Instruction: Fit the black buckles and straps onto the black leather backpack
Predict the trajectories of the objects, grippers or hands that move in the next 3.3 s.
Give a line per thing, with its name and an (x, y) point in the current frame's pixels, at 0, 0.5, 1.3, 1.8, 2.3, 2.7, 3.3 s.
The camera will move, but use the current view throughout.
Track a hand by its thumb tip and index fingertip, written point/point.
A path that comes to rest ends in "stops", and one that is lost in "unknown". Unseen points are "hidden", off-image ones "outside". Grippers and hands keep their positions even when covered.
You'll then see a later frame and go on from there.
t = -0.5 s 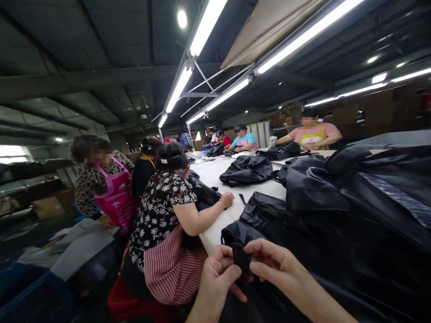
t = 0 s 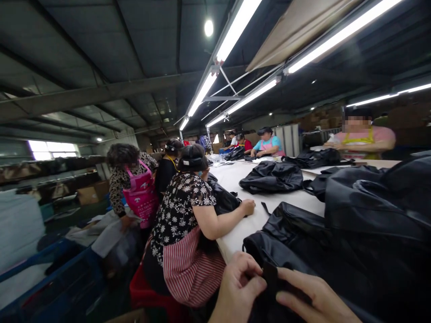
black webbing strap with buckle: (270, 278) (260, 278) (270, 287) (267, 280) (269, 279) (270, 276) (268, 272)
left hand: (264, 283)/(260, 279) (259, 270)/(256, 289) (267, 284)/(257, 299) (263, 273)/(265, 291) (268, 281)/(272, 291) (270, 280)/(272, 296) (268, 279)/(270, 297)
right hand: (276, 293)/(269, 270) (278, 299)/(261, 276) (277, 300)/(262, 277) (274, 290)/(257, 270) (280, 286)/(271, 273) (281, 281)/(274, 272) (278, 274)/(278, 275)

